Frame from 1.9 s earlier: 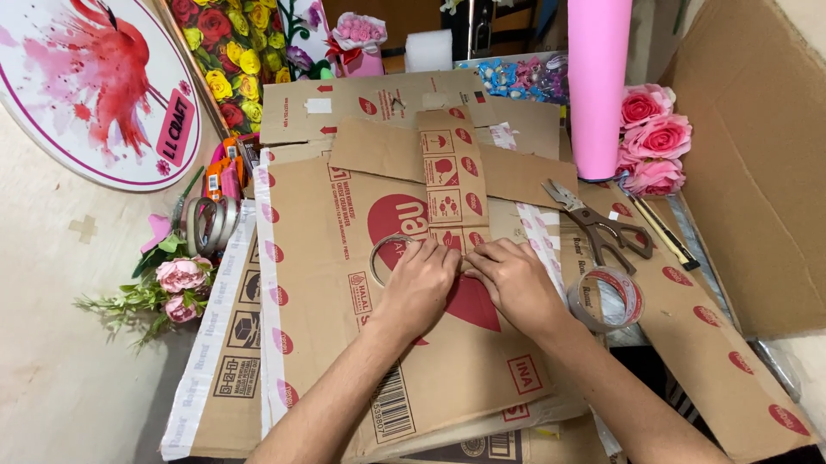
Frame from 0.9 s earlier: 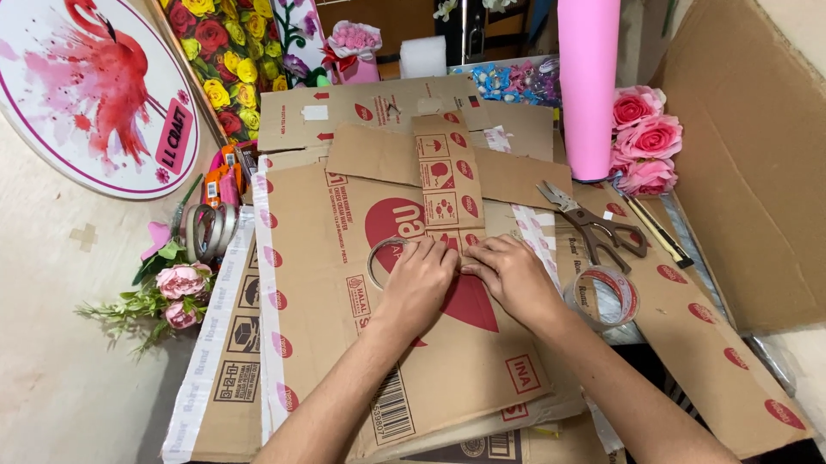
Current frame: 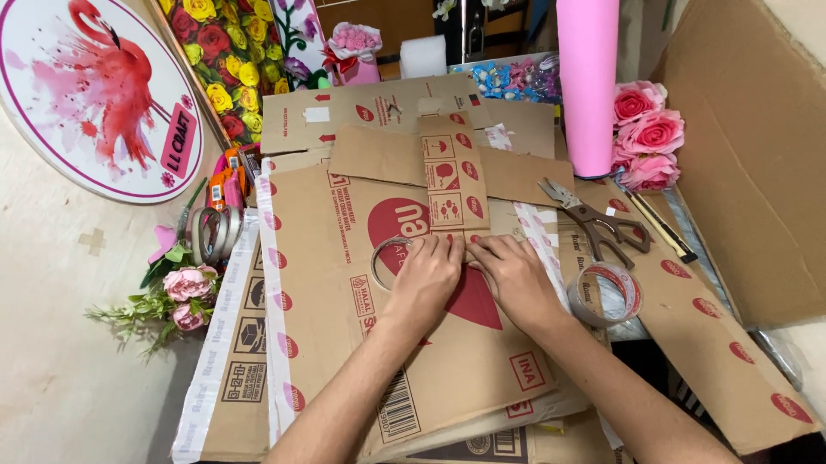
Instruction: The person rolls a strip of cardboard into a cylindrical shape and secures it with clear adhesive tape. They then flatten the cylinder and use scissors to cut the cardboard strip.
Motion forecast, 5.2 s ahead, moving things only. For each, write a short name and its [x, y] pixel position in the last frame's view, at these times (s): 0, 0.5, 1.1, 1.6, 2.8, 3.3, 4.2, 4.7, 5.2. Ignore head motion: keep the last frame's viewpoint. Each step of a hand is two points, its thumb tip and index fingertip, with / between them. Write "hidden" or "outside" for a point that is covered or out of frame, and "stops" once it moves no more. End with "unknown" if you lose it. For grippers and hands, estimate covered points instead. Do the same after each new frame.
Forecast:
left hand: [445, 261]/[454, 248] [453, 258]/[460, 262] [451, 264]/[459, 251] [443, 257]/[455, 258] [454, 252]/[456, 247] [449, 251]/[453, 242] [448, 240]/[450, 238] [460, 240]/[456, 235] [449, 243]/[456, 236]
right hand: [474, 263]/[470, 254] [473, 268]/[473, 254] [475, 260]/[474, 249] [472, 260]/[470, 246] [473, 253]/[469, 237] [470, 253]/[467, 236] [467, 251]/[474, 235] [470, 246]/[470, 234] [473, 244]/[471, 231]

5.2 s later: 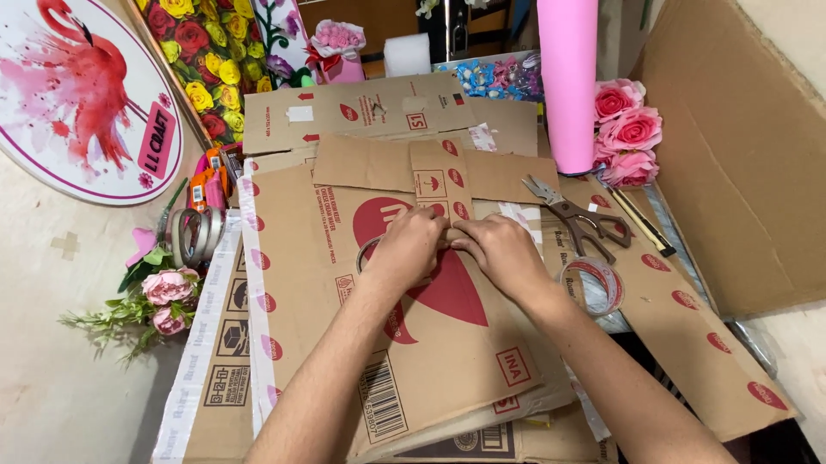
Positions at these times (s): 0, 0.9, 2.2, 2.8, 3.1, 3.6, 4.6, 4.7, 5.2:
cardboard strip with red printed symbols: [441, 195] [439, 195] [443, 201] [452, 212] [450, 216] [455, 219] [459, 227] stops
left hand: [433, 241]/[440, 234] [429, 237]/[437, 227] [443, 237]/[445, 226] [444, 241]/[454, 224] [440, 240]/[449, 218] [443, 235]/[452, 219] [451, 235]/[447, 226] [453, 236]/[450, 218] [439, 227]/[451, 212]
right hand: [457, 242]/[454, 229] [458, 239]/[454, 221] [464, 241]/[461, 224] [463, 254]/[464, 221] [463, 242]/[460, 219] [463, 246]/[465, 217] [468, 248]/[470, 219] [469, 246]/[476, 217] [461, 248]/[468, 219]

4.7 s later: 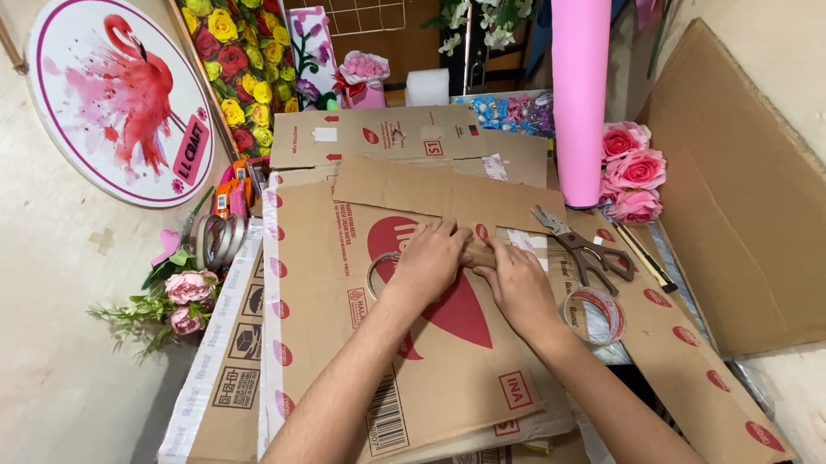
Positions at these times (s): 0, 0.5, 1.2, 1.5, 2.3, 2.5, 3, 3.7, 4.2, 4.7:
cardboard strip with red printed symbols: [471, 250] [471, 253] [472, 252] [471, 257] [472, 268] [472, 273] [476, 278] [477, 261] [482, 270] [480, 267]
left hand: [464, 259]/[461, 242] [451, 249]/[463, 237] [458, 257]/[460, 242] [453, 259]/[456, 246] [459, 284]/[454, 253] [457, 294]/[453, 264] [456, 292]/[457, 280] [527, 274]/[500, 247] [534, 268]/[517, 270] [522, 257]/[510, 268]
right hand: [479, 270]/[486, 242] [471, 271]/[479, 244] [476, 264]/[477, 243] [473, 271]/[481, 242] [482, 275]/[482, 258] [476, 288]/[477, 264] [482, 292]/[484, 275] [491, 285]/[481, 256] [483, 293]/[477, 259] [472, 297]/[469, 257]

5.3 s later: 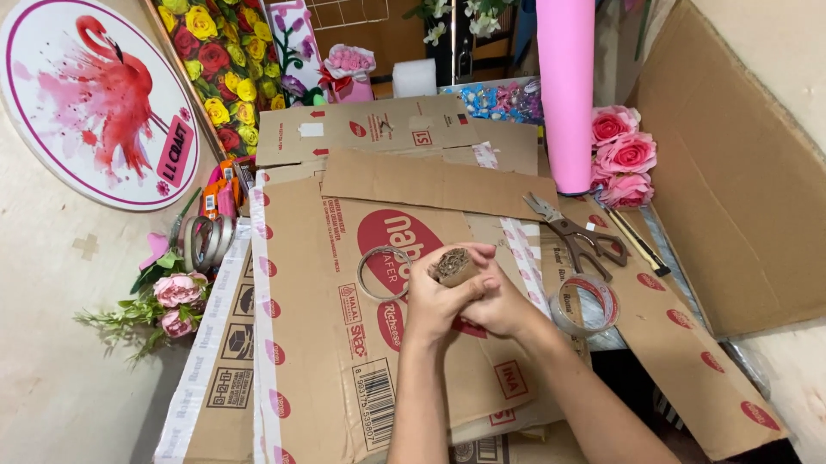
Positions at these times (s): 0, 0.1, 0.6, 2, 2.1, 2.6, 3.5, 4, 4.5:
cardboard strip with red printed symbols: [453, 268] [453, 270] [456, 279] [461, 256] [461, 255] [470, 253] [462, 255] [455, 251] [452, 249]
left hand: [501, 275]/[484, 264] [501, 274]/[489, 265] [498, 269]/[487, 283] [450, 267]/[454, 263] [449, 266]/[454, 265] [482, 278]/[457, 287] [442, 283]/[471, 266] [473, 279]/[458, 279] [440, 288]/[459, 274]
right hand: [449, 303]/[445, 254] [450, 308]/[450, 253] [458, 320]/[457, 272] [476, 283]/[486, 251] [474, 281]/[486, 249] [495, 285]/[497, 258] [484, 287]/[491, 261] [474, 290]/[486, 257] [475, 286]/[484, 260]

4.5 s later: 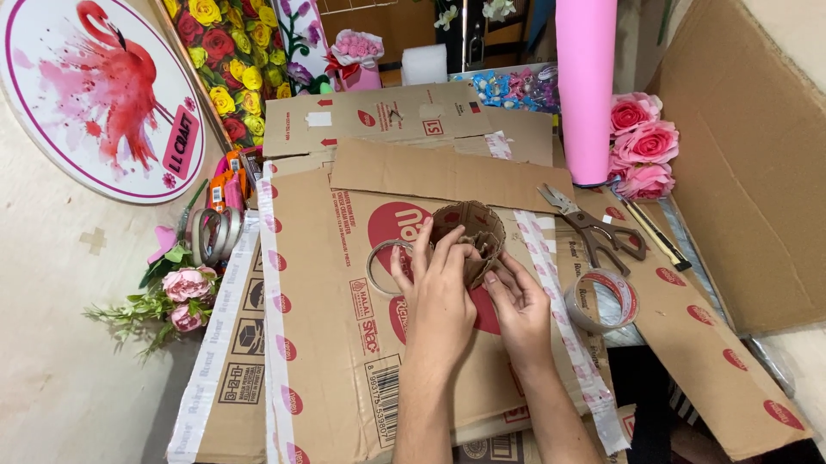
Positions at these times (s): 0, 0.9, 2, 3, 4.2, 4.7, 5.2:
cardboard strip with red printed symbols: [469, 238] [473, 238] [467, 238] [468, 239] [448, 234] [448, 236] [474, 245]
left hand: [457, 279]/[477, 264] [497, 281]/[481, 286] [494, 285]/[494, 261] [492, 310]/[488, 290] [404, 250]/[404, 240] [404, 249]/[404, 244] [460, 257]/[444, 257]
right hand: [491, 276]/[500, 249] [507, 277]/[506, 254] [511, 277]/[522, 246] [509, 281]/[512, 251] [513, 273]/[510, 251] [513, 275]/[512, 252] [517, 281]/[515, 252]

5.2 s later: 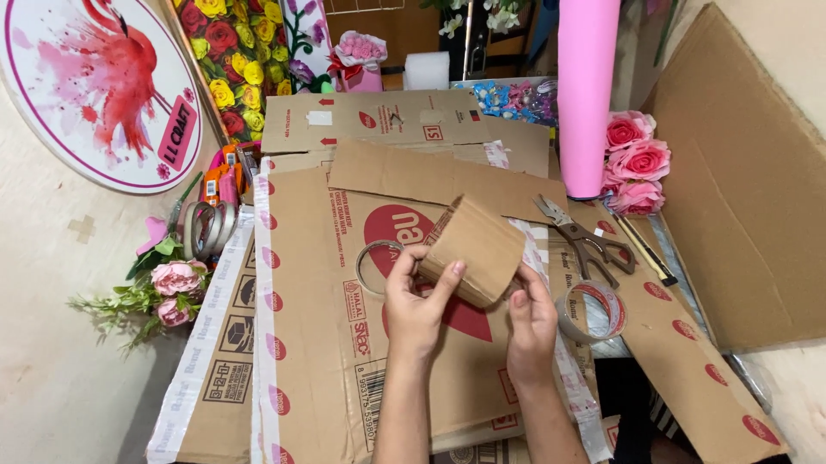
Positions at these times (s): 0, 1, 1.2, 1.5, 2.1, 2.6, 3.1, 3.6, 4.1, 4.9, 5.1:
cardboard strip with red printed symbols: [472, 251] [492, 271] [478, 285] [446, 241] [405, 262] [409, 269] [405, 266] [361, 254] [352, 221] [362, 206] [385, 194]
brown-handled scissors: [578, 236] [578, 236] [578, 236] [578, 236] [578, 236] [579, 231] [595, 225] [515, 284] [498, 285] [498, 282] [499, 277]
left hand: [458, 263]/[442, 262] [412, 295]/[392, 283] [378, 303]/[369, 283] [366, 286]/[381, 271] [490, 258]/[498, 259] [479, 257]/[486, 263] [472, 254]/[478, 255] [445, 236]/[453, 242] [435, 193]/[446, 228] [440, 197]/[455, 227] [442, 206]/[449, 229]
right hand: [513, 289]/[511, 260] [591, 235]/[630, 206] [585, 240]/[593, 227] [593, 230]/[591, 224] [593, 256]/[589, 242] [597, 268]/[602, 236] [597, 264]/[613, 237] [500, 289]/[509, 263] [477, 295]/[475, 276] [472, 307]/[475, 275] [469, 301]/[467, 273]

